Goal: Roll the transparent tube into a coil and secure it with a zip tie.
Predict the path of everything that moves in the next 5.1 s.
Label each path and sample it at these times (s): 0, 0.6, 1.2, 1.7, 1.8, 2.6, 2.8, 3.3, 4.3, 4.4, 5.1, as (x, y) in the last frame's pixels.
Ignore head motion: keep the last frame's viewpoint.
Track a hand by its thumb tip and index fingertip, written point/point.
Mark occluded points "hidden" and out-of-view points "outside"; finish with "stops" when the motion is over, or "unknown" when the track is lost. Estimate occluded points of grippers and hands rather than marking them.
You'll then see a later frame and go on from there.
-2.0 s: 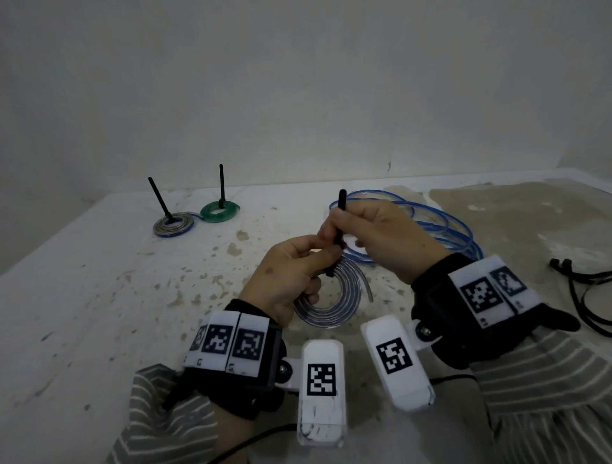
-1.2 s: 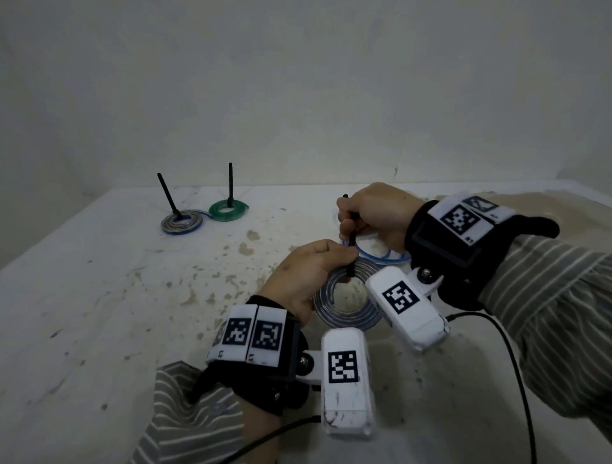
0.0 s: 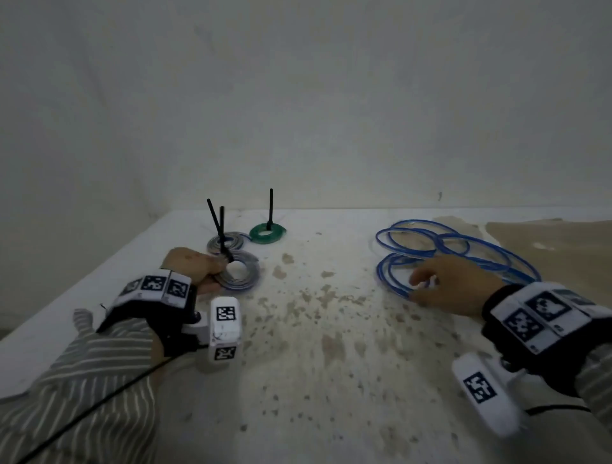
transparent blue-tinted tube: (237, 271) (198, 261) stops
black zip tie: (222, 234) (173, 231) (182, 239) stops
transparent blue-tinted tube: (406, 275) (404, 274) (403, 261) (391, 282) (389, 285) (398, 289) (397, 302) (398, 329) (392, 305) (393, 305) (383, 326)
left hand: (226, 261)/(223, 266) (190, 253)/(183, 253) (390, 236)/(388, 227) (373, 253)/(360, 234) (369, 258)/(375, 251) (404, 272)/(393, 269) (401, 259)/(391, 225) (400, 285)/(406, 303) (380, 260)/(388, 278) (381, 263)/(391, 282) (384, 321)/(381, 308)
right hand: (409, 289)/(409, 283) (418, 295)/(416, 298) (441, 213)/(435, 205) (428, 235)/(418, 234) (432, 234)/(417, 233) (427, 241)/(417, 254) (411, 256)/(403, 270) (392, 274)/(388, 285) (393, 265)/(392, 277) (399, 262)/(401, 278) (393, 272)/(388, 294)

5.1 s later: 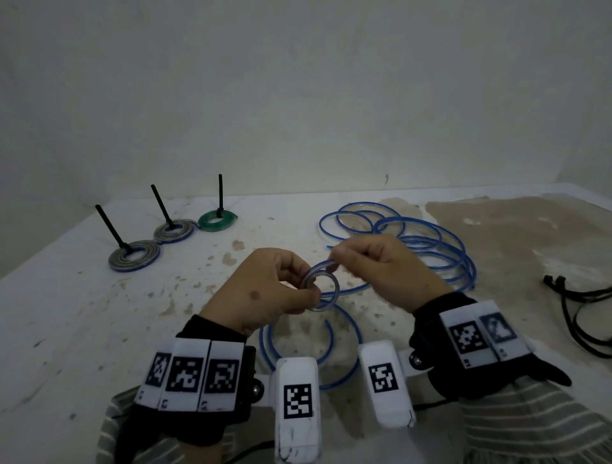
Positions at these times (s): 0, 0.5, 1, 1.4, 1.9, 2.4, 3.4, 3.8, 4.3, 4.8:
transparent blue-tinted tube: (320, 301) (330, 280) (333, 291) (333, 268) (329, 290) (334, 266) (342, 287) (337, 281) (339, 270) (333, 274)
left hand: (322, 296)/(319, 284) (325, 258)/(323, 238) (331, 270)/(333, 269) (330, 257)/(328, 256) (324, 279)/(322, 270) (341, 273)/(337, 272) (332, 263)/(324, 231) (330, 264)/(314, 219) (341, 273)/(339, 258) (326, 264)/(319, 266)
right hand: (328, 250)/(324, 271) (333, 242)/(336, 266) (329, 249)/(335, 270) (342, 231)/(326, 237) (324, 252)/(316, 253) (340, 236)/(325, 243) (329, 252)/(334, 249) (327, 245)/(328, 248) (338, 235)/(332, 254) (324, 242)/(323, 246)

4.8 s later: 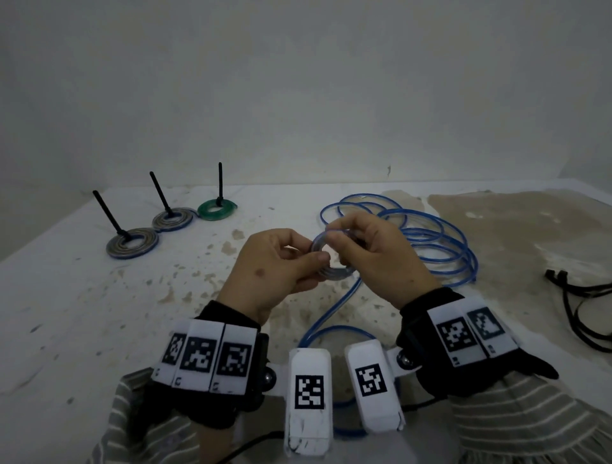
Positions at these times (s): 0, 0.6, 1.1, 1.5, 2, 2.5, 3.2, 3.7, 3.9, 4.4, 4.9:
transparent blue-tinted tube: (334, 263) (340, 264) (322, 232) (341, 238) (337, 249) (338, 247) (336, 242) (340, 270) (334, 253) (338, 248) (326, 230)
left hand: (327, 254)/(320, 255) (334, 254)/(336, 239) (312, 230)/(313, 228) (342, 253)/(338, 256) (325, 249)/(321, 251) (344, 266)/(339, 251) (333, 247)/(326, 214) (339, 275)/(341, 263) (328, 256)/(325, 251) (334, 254)/(331, 239) (314, 236)/(313, 238)
right hand: (325, 231)/(324, 235) (336, 231)/(325, 235) (345, 217)/(328, 224) (352, 213)/(338, 224) (340, 221)/(326, 219) (341, 222)/(330, 240) (345, 212)/(334, 237) (324, 236)/(327, 256) (339, 214)/(328, 219) (347, 218)/(343, 244) (342, 219)/(327, 216)

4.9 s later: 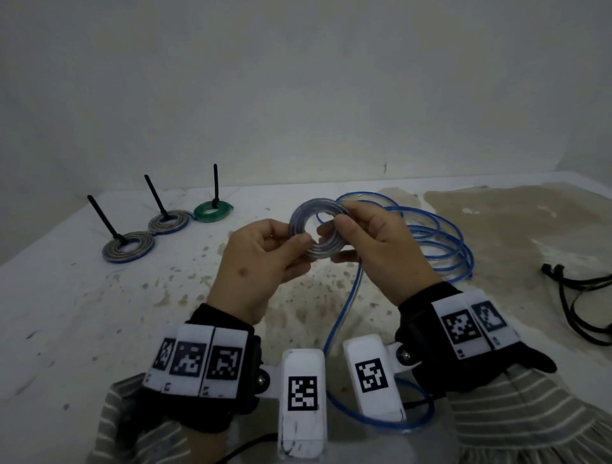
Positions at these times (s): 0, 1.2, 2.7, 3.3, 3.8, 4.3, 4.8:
transparent blue-tinted tube: (319, 230) (338, 247) (326, 241) (324, 260) (329, 257) (327, 234) (323, 256)
left hand: (307, 236)/(306, 238) (338, 267)/(341, 266) (321, 249)/(302, 208) (318, 261)/(317, 256) (317, 253)/(316, 236) (316, 245)/(318, 237) (307, 243)/(311, 236)
right hand: (335, 218)/(320, 216) (344, 218)/(331, 229) (336, 215)/(326, 236) (321, 233)/(315, 238) (329, 224)/(323, 241) (341, 211)/(326, 226) (325, 225)/(317, 223)

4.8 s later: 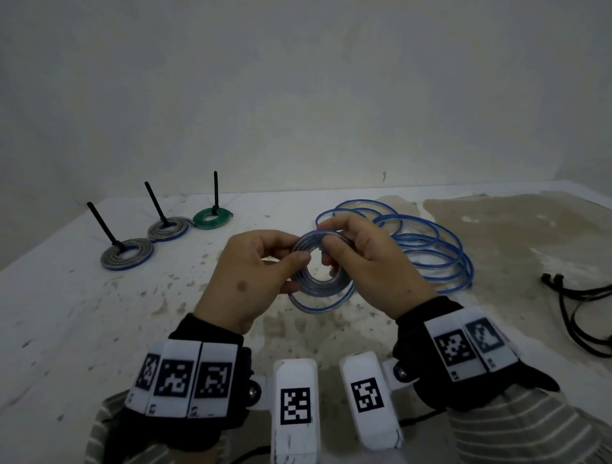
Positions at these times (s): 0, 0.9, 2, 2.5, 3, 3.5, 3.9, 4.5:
transparent blue-tinted tube: (322, 265) (321, 272) (352, 253) (417, 277) (450, 287) (395, 267) (335, 274) (297, 259)
black zip tie: hidden hidden hidden hidden (535, 285) (425, 266) (342, 257) (304, 248)
left hand: (306, 252)/(311, 245) (316, 267)/(316, 257) (341, 230)/(356, 215) (398, 238)/(426, 242) (427, 247)/(458, 252) (369, 232)/(398, 232) (312, 240)/(331, 265) (276, 230)/(280, 218)
right hand: (324, 234)/(316, 232) (325, 234)/(324, 264) (360, 215)/(354, 246) (513, 250)/(545, 276) (540, 295)/(555, 307) (438, 258)/(429, 260) (374, 271)/(381, 270) (296, 255)/(294, 230)

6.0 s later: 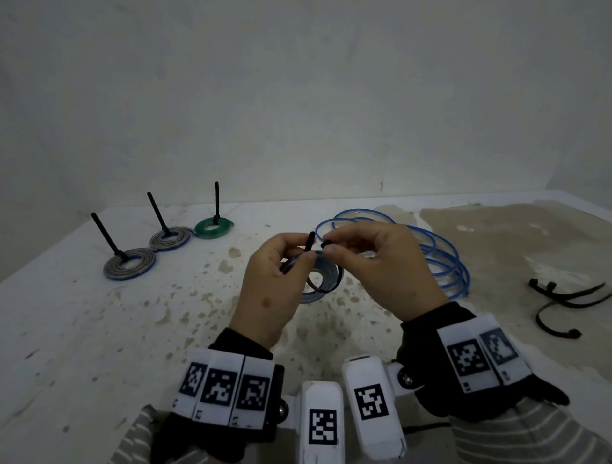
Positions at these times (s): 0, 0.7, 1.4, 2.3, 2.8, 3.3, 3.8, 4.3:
transparent blue-tinted tube: (316, 276) (315, 276) (314, 289) (309, 279) (313, 291) (317, 306) (328, 309) (324, 300)
black zip tie: (323, 268) (326, 261) (323, 269) (294, 238) (297, 247) (316, 260) (326, 250) (313, 238)
left hand: (312, 251)/(320, 240) (312, 250)/(321, 244) (310, 258)/(322, 245) (292, 244)/(293, 238) (302, 256)/(297, 256) (316, 265)/(315, 262) (329, 270)/(336, 268) (320, 256)/(324, 257)
right hand: (322, 245)/(320, 238) (331, 240)/(329, 233) (323, 249)/(318, 250) (313, 258)/(313, 260) (316, 269)/(311, 258) (316, 248)/(305, 246) (319, 227)/(311, 239) (303, 213)/(296, 223)

